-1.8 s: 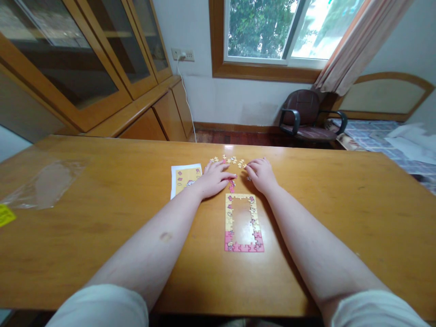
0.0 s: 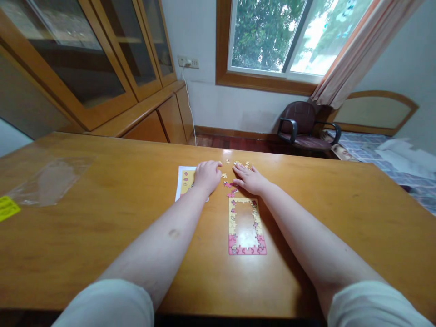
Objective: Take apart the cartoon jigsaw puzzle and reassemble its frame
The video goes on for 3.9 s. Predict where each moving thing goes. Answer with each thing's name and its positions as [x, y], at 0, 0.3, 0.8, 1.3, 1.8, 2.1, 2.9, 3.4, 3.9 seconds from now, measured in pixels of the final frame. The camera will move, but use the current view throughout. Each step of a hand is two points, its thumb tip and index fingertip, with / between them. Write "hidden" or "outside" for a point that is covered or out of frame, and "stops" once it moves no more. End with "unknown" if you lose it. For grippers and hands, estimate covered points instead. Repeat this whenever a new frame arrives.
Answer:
left hand: [217, 170]/[221, 167] [212, 168]/[216, 166] [215, 171]/[216, 165] [206, 168]/[209, 165] [215, 173]/[224, 166] [212, 170]/[216, 169] [221, 176]/[225, 171] [217, 173]/[218, 176] [218, 177]/[219, 179]
right hand: [233, 180]/[233, 168] [239, 172]/[240, 163] [253, 170]/[251, 177] [234, 180]/[232, 173] [248, 175]/[243, 177] [240, 183]/[236, 186] [246, 173]/[243, 170] [242, 177]/[241, 173] [253, 168]/[252, 172]

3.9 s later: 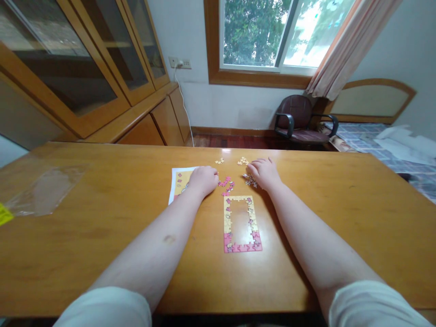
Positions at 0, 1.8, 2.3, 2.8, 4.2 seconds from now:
left hand: [214, 176]/[215, 179] [215, 174]/[222, 172] [204, 169]/[210, 165] [207, 170]/[211, 165] [212, 183]/[214, 187]
right hand: [248, 165]/[248, 169] [239, 170]/[235, 166] [271, 154]/[261, 156] [247, 155]/[241, 158] [248, 182]/[241, 175]

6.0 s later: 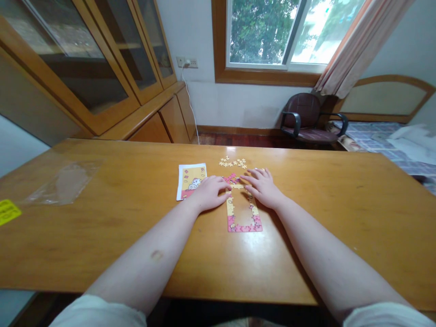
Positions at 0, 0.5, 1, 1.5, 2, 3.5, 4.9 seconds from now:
pink patterned puzzle piece: hidden [246, 178] [247, 179] [248, 179] [251, 181] [252, 203] [252, 210]
left hand: [230, 194]/[232, 191] [230, 196]/[229, 190] [230, 196]/[229, 197] [229, 194]/[222, 201] [234, 207]/[225, 211] [240, 212]/[232, 215] [240, 222]/[242, 222]
right hand: [245, 186]/[240, 178] [248, 182]/[243, 177] [255, 177]/[252, 176] [254, 178]/[248, 180] [251, 178]/[251, 179] [257, 205]/[255, 208] [258, 209]/[257, 210]

